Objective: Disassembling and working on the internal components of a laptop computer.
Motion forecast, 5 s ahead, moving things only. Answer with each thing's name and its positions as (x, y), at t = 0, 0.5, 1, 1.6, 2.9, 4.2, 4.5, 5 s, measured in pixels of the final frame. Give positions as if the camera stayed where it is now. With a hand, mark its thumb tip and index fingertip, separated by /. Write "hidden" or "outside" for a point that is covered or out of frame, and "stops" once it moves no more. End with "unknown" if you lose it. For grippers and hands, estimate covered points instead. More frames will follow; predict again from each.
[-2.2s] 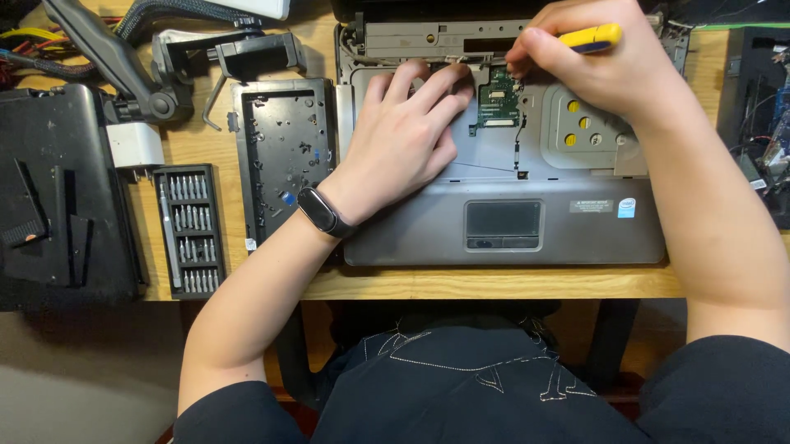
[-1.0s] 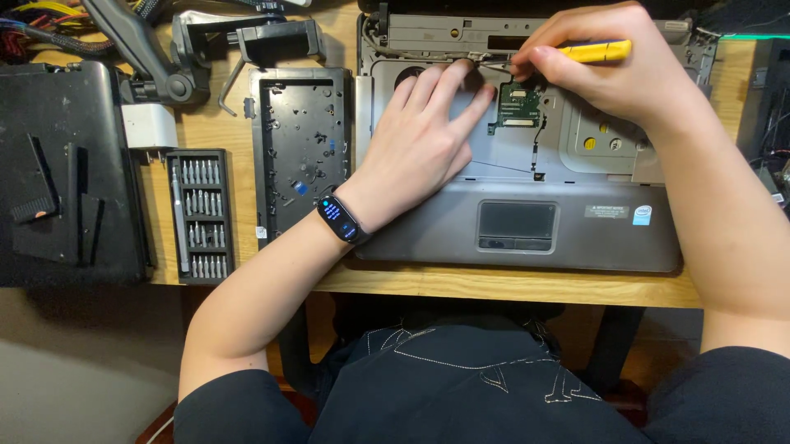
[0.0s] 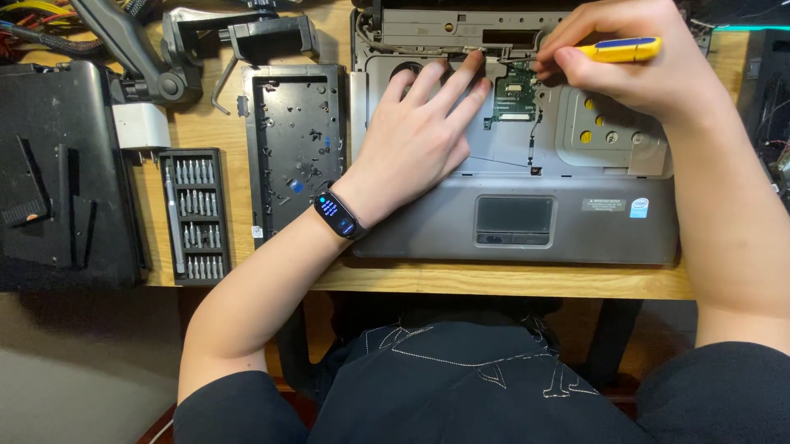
yellow and blue screwdriver: (601, 52) (600, 56) (596, 62) (583, 54) (587, 38) (553, 40) (553, 38) (565, 39)
left hand: (458, 131)/(479, 80) (459, 133)/(482, 80) (460, 131)/(483, 79) (460, 130)/(485, 78) (469, 124)/(478, 71) (479, 131)/(481, 75) stops
right hand: (561, 56)/(553, 62) (557, 56)/(547, 57) (554, 57)/(550, 62) (540, 54)/(532, 59) (544, 37)/(527, 46) (510, 50)/(499, 44) (511, 49)/(497, 50) (520, 48)/(509, 49)

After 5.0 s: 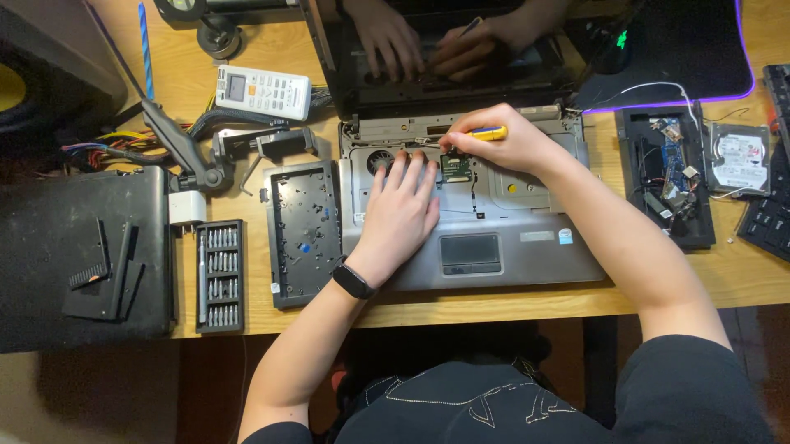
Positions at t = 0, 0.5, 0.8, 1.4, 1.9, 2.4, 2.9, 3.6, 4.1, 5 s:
yellow and blue screwdriver: (481, 134) (490, 127) (494, 128) (502, 123) (459, 142) (447, 151) (424, 149) (446, 127) (455, 108) (612, 135)
left hand: (434, 202)/(431, 163) (433, 202)/(427, 162) (435, 200)/(428, 162) (434, 201)/(428, 162) (381, 178)/(378, 151) (348, 175)/(351, 155) (323, 171)/(336, 137) (343, 169)/(361, 133) (379, 167)/(381, 145) (396, 170)/(400, 143)
right hand: (452, 142)/(447, 144) (463, 129)/(456, 140) (465, 131)/(457, 141) (471, 127)/(464, 139) (437, 149)/(428, 139) (424, 159)/(416, 148) (403, 160)/(394, 151) (416, 125)/(419, 130) (422, 106)/(424, 120) (583, 118)/(566, 139)

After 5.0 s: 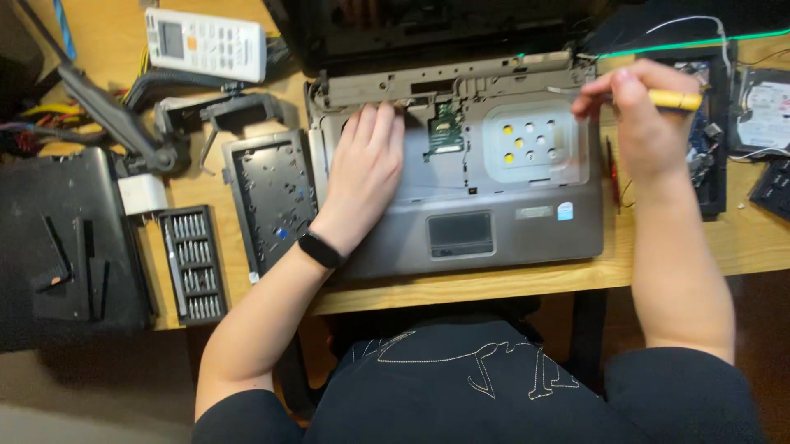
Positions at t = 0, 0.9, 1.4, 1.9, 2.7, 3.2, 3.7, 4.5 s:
yellow and blue screwdriver: (652, 96) (563, 133) (560, 134) (576, 120) (475, 96) (460, 110) (460, 115) (458, 121)
left hand: (391, 144)/(394, 111) (399, 141)/(402, 93) (406, 141)/(409, 96) (395, 144)/(400, 110) (371, 137)/(381, 109) (342, 132)/(351, 110) (332, 131)/(339, 113) (355, 131)/(359, 108)
right hand: (618, 74)/(593, 99) (535, 144)/(528, 135) (535, 135)/(527, 135) (546, 123)/(533, 131) (447, 100)/(439, 97) (434, 115)/(425, 107) (435, 121)/(425, 114) (434, 124)/(426, 113)

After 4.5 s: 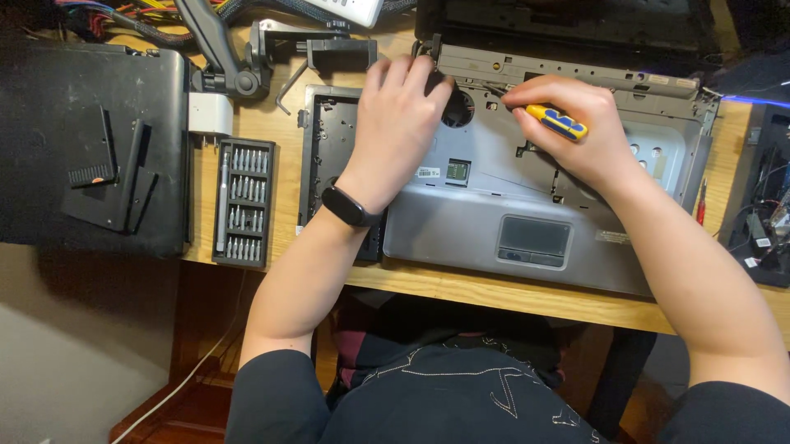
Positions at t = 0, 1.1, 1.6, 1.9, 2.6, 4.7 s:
yellow and blue screwdriver: (546, 117) outside outside outside (728, 127) (728, 127)
left hand: (433, 102)/(444, 78) (455, 112)/(471, 78) (469, 110)/(476, 97) (474, 153)/(493, 118) (486, 263)/(502, 229) (139, 186)/(70, 166)
right hand: (518, 115)/(514, 101) (751, 109)/(736, 109) outside outside (766, 150)/(776, 130) unknown

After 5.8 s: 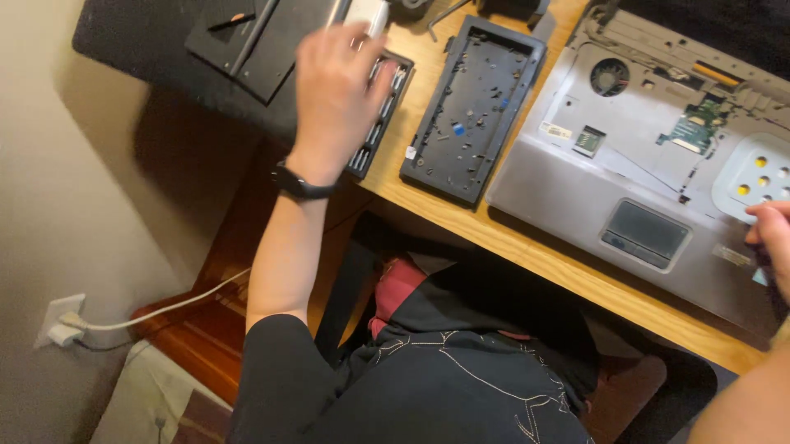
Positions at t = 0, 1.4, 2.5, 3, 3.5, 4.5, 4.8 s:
left hand: (390, 64)/(380, 37) (543, 213)/(604, 153) (496, 186)/(524, 134) (470, 165)/(462, 102) (463, 110)/(452, 54) (360, 62)/(348, 20) (364, 78)/(360, 46)
right hand: (764, 216)/(749, 220) (693, 277)/(711, 243) (704, 295)/(723, 279) (707, 301)/(725, 284) (705, 297)/(730, 285) (708, 304)/(767, 289) (702, 303)/(762, 286)

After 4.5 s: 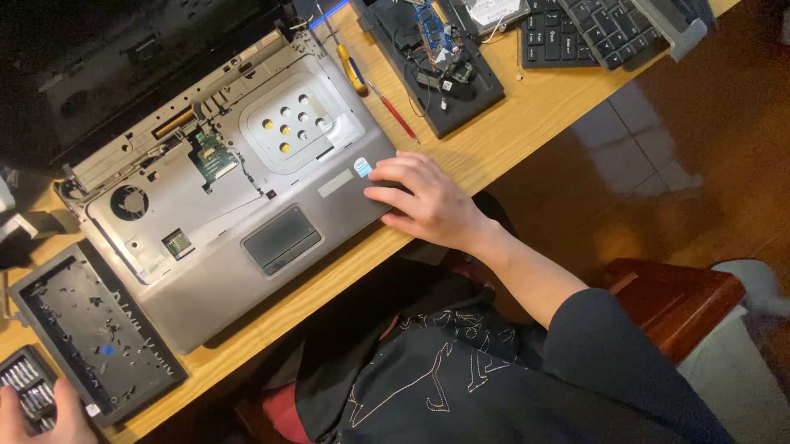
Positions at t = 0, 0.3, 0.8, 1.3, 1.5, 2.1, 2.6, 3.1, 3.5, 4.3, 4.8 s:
black speaker bar with white cable: (463, 43) (463, 43) (463, 43) hidden hidden hidden (434, 10) (527, 19) (520, 7) (468, 46) (464, 58)
left hand: (65, 390)/(6, 394) (69, 407)/(27, 405) (53, 414)/(10, 417) (62, 426)/(34, 402) (133, 363)/(126, 343) (241, 303)/(225, 282) (240, 297)/(224, 278) (246, 298)/(227, 277) (247, 295)/(230, 275) (326, 111)/(323, 86) (366, 24)/(368, 29)
right hand: (386, 220)/(371, 191) (381, 225)/(367, 194) (389, 220)/(381, 197) (461, 109)/(468, 93) (458, 104)/(462, 97) (454, 37)/(461, 34) (470, 20)/(467, 35) outside/(588, 4) (555, 10)/(565, 42) (533, 30)/(528, 57) (523, 38)/(523, 60)

